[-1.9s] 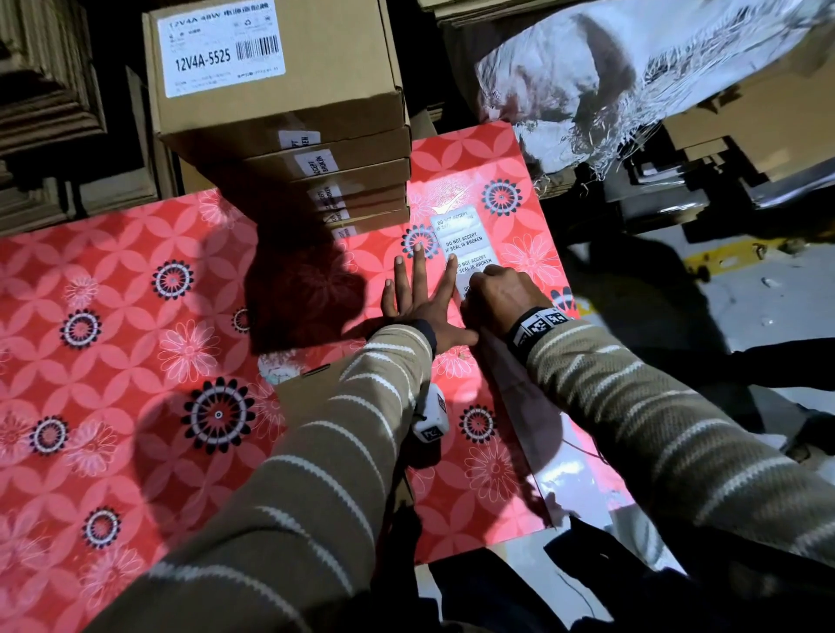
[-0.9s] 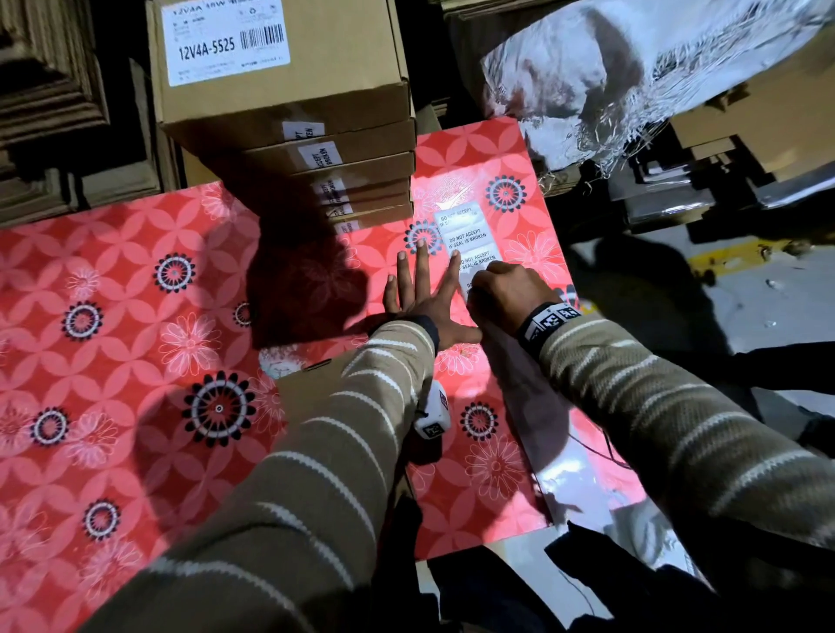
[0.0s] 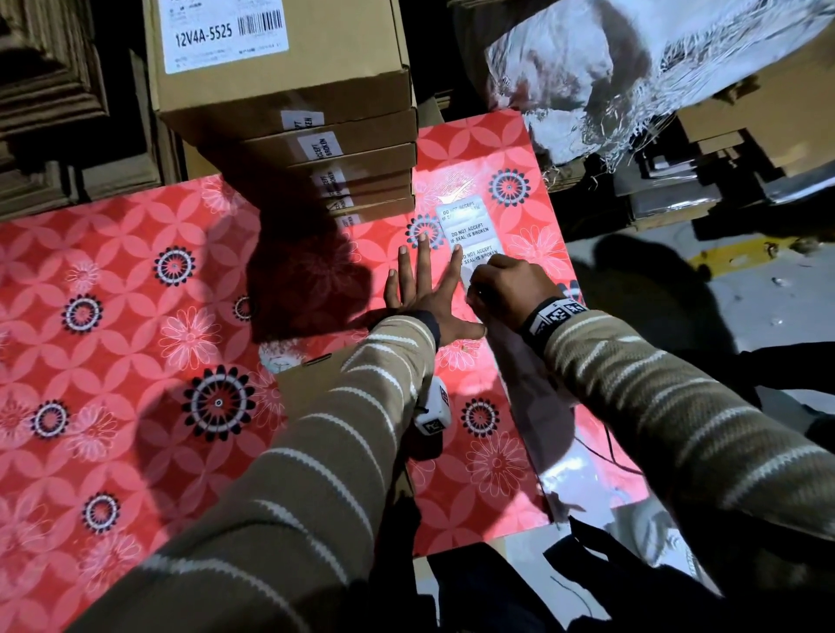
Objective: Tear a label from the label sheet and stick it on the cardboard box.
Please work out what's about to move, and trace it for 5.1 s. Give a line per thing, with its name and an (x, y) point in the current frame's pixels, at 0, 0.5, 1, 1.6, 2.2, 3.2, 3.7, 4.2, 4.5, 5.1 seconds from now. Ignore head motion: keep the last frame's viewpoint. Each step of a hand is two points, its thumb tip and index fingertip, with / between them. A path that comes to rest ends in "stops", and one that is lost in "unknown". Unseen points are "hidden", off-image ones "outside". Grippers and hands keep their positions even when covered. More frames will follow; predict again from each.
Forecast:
small white seal label: (484, 256) (483, 256) (483, 260) (513, 267) (568, 275) (413, 417) (393, 421) (377, 422) (370, 428) (365, 423)
small brown cardboard box: (312, 384) (312, 384) (312, 384) (312, 384) (312, 384) (350, 426) (351, 428) (344, 425) stops
left hand: (485, 336)/(463, 251) (480, 339)/(463, 250) (485, 338)/(463, 250) (484, 337)/(463, 252) (481, 336)/(464, 252) (367, 490)/(350, 395) (375, 497)/(352, 394) (367, 486)/(349, 393) (373, 495)/(350, 397) (376, 504)/(342, 387)
right hand: (475, 297)/(484, 291) (468, 302)/(471, 279) (475, 286)/(487, 287) (530, 269)/(532, 282) (582, 287)/(585, 297) (421, 418)/(434, 430) (391, 420)/(403, 430) (382, 432)/(383, 436) (384, 434)/(379, 433) (366, 427)/(386, 411)

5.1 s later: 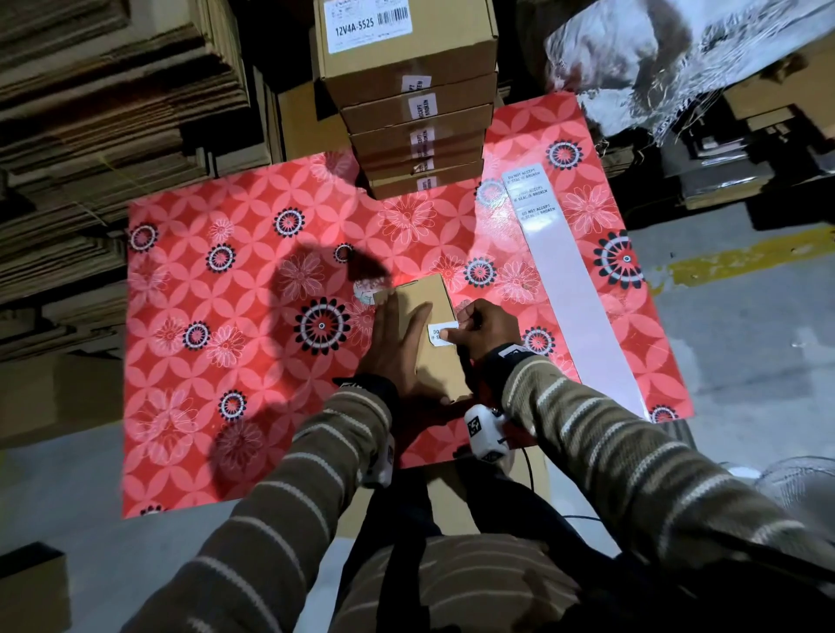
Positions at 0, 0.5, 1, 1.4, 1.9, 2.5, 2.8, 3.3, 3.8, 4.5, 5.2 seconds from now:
small white seal label: (444, 334) (443, 334) (445, 335) (442, 333) (443, 333) (443, 335) (443, 334) (441, 335) (446, 335) (436, 332) (422, 332)
small brown cardboard box: (425, 339) (423, 339) (429, 341) (423, 341) (422, 341) (425, 341) (424, 341) (424, 341) (428, 343) (417, 349) (425, 358)
left hand: (453, 395)/(426, 303) (448, 397)/(423, 304) (449, 393)/(428, 308) (443, 394)/(428, 308) (440, 384)/(422, 307) (427, 382)/(423, 305) (442, 396)/(424, 306) (440, 396)/(423, 306) (435, 390)/(423, 308) (410, 323)/(394, 280) (373, 351)/(358, 346)
right hand: (443, 338)/(460, 326) (451, 324)/(463, 331) (462, 343)/(472, 368) (430, 330)/(459, 336) (428, 333)/(460, 337) (457, 331)/(461, 340) (460, 338)/(456, 344) (445, 320)/(461, 333) (454, 357)/(472, 357) (464, 382)/(471, 382) (475, 326)/(475, 306)

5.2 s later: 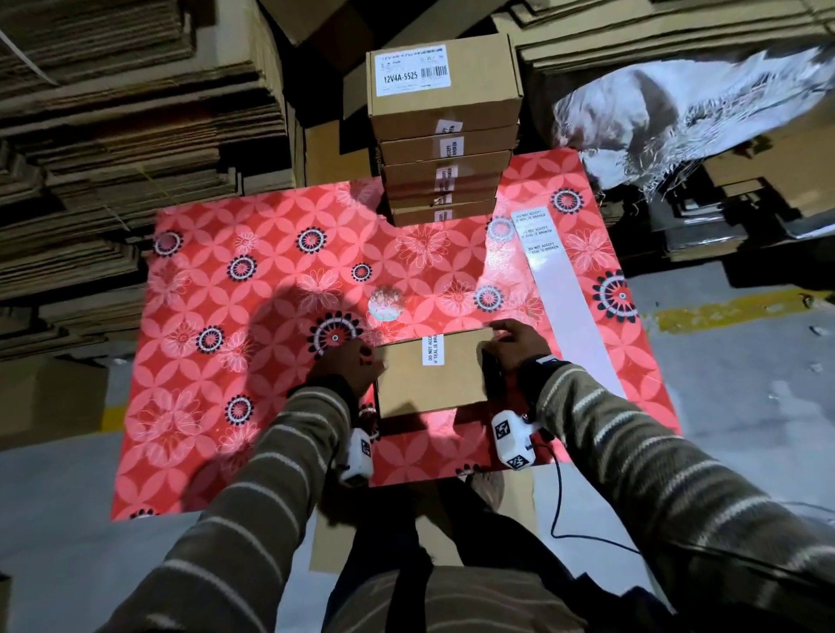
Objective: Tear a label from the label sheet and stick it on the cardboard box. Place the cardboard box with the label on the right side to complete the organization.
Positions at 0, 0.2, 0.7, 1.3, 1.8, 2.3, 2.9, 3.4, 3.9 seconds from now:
small white seal label: (433, 348) (432, 347) (433, 317) (446, 391) hidden hidden hidden (447, 98) (446, 98)
small brown cardboard box: (434, 373) (434, 372) (427, 313) (439, 353) (439, 352) (444, 315) (468, 97) (437, 41) (437, 41)
left hand: (385, 363)/(370, 358) (389, 360)/(372, 361) (366, 315)/(354, 318) (395, 398)/(381, 353) (401, 382)/(380, 337) (406, 348)/(383, 291) (407, 139)/(377, 66) (395, 68)/(369, 35) (398, 64)/(370, 35)
right hand: (484, 346)/(483, 328) (487, 343)/(483, 325) (490, 297)/(502, 296) (500, 384)/(503, 351) (491, 355)/(507, 321) (497, 330)/(505, 285) (546, 127)/(562, 71) (506, 53)/(512, 25) (499, 54)/(512, 11)

